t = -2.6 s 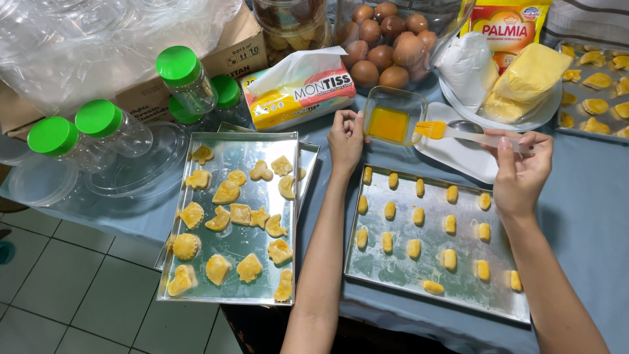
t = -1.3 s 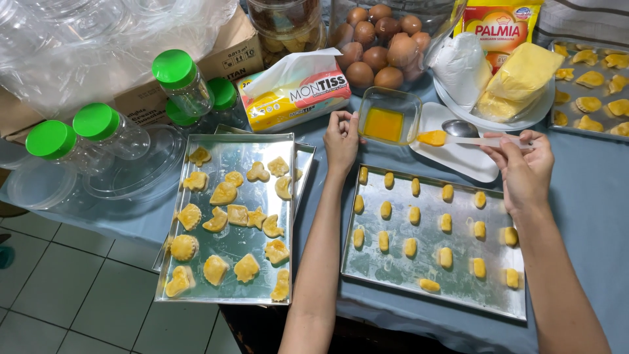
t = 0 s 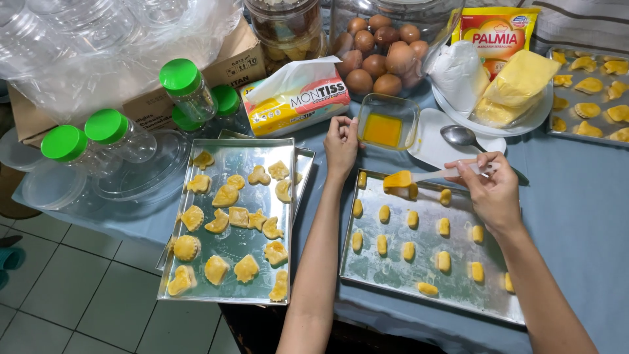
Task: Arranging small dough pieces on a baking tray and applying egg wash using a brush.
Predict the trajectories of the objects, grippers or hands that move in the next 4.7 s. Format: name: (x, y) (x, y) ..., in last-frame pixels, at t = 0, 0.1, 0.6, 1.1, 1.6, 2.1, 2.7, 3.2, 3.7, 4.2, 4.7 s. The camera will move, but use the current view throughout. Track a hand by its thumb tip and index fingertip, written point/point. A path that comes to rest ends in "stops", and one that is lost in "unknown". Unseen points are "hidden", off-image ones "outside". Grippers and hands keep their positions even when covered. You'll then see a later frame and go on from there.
pastry brush with orange bristles and clear handle: (436, 174) (439, 171) (440, 173) (437, 180) (438, 177) (438, 176) (436, 178) (439, 174) (441, 174) (439, 176) (465, 176)
right hand: (461, 165)/(480, 170) (467, 163)/(485, 167) (468, 171)/(481, 170) (459, 178)/(471, 178) (463, 174)/(477, 176) (468, 172)/(481, 174) (459, 174)/(473, 173) (468, 169)/(482, 170) (469, 170)/(483, 171) (467, 171)/(481, 170) (499, 161)/(509, 163)

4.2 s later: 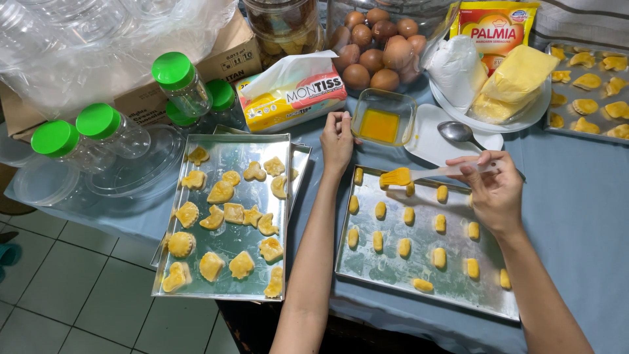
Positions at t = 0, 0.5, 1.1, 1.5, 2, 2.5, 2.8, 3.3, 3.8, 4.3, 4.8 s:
pastry brush with orange bristles and clear handle: (436, 172) (463, 172) (462, 174) (461, 176) (464, 173) (468, 171) (465, 174) (468, 170) (464, 173) (463, 172) (460, 139)
right hand: (465, 167)/(479, 166) (497, 157)/(507, 159) (489, 166)/(502, 165) (486, 166)/(497, 166) (492, 163)/(503, 163) (498, 161)/(510, 162) (491, 164)/(504, 163) (499, 160)/(512, 161) (493, 163)/(507, 164) (495, 162)/(507, 162) (495, 135)/(516, 139)

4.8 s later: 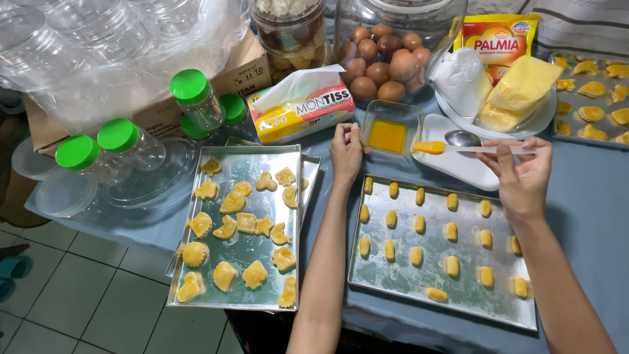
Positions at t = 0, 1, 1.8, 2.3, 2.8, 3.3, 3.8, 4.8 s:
pastry brush with orange bristles and clear handle: (468, 148) (472, 141) (439, 136) (449, 134) (497, 154) (508, 193) (516, 191) (510, 197)
right hand: (503, 143)/(524, 147) (493, 133)/(510, 134) (455, 129)/(471, 129) (468, 132)/(485, 133) (535, 151)/(557, 155) (534, 181)/(564, 180) (542, 181)/(573, 184) (534, 183)/(563, 183)

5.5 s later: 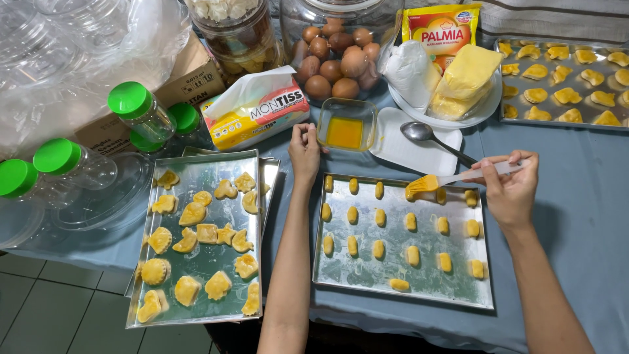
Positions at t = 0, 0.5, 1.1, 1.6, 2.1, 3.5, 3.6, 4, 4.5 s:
right hand: (487, 162)/(511, 164) (493, 162)/(517, 164) (488, 162)/(512, 162) (496, 159)/(521, 162) (493, 160)/(518, 162) (494, 160)/(517, 165) (490, 163)/(514, 164) (499, 156)/(511, 152) (493, 161)/(500, 164)

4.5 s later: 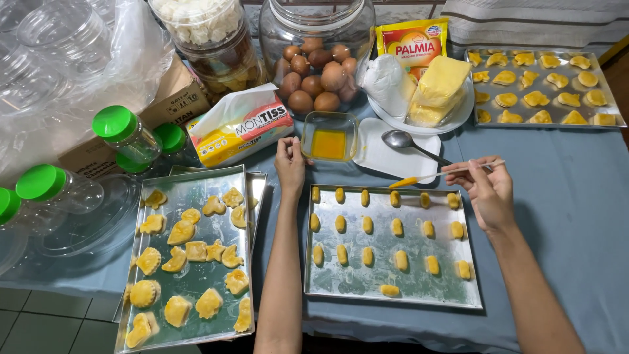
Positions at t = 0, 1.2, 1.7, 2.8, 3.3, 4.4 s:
pastry brush with orange bristles and clear handle: (444, 173) (442, 177) (438, 181) (376, 139) (375, 143) (473, 187)
right hand: (469, 164)/(476, 166) (467, 163)/(475, 169) (460, 165)/(470, 171) (390, 129)/(399, 130) (390, 136)/(396, 136) (503, 173)/(501, 168)

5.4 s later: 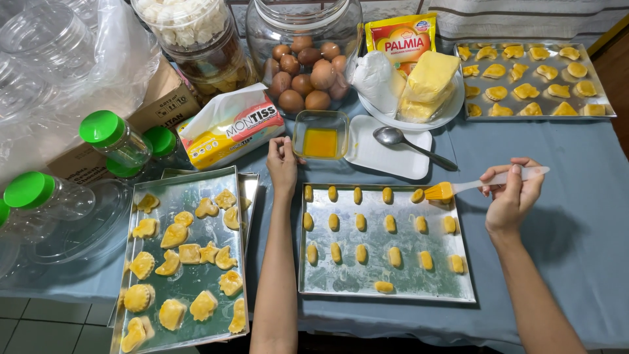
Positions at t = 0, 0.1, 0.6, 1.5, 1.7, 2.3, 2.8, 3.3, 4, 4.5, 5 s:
pastry brush with orange bristles and clear handle: (482, 183) (483, 183) (474, 182) (473, 182) (468, 180) (473, 178) (475, 179) (473, 178) (468, 181) (476, 179) (472, 178)
right hand: (517, 168)/(513, 167) (517, 168)/(514, 166) (504, 169)/(502, 168) (505, 167)/(504, 167) (497, 167)/(497, 167) (503, 165)/(504, 165) (506, 164)/(509, 164) (503, 163)/(507, 164) (495, 162)/(496, 166) (508, 161)/(506, 165) (503, 162)/(503, 165)

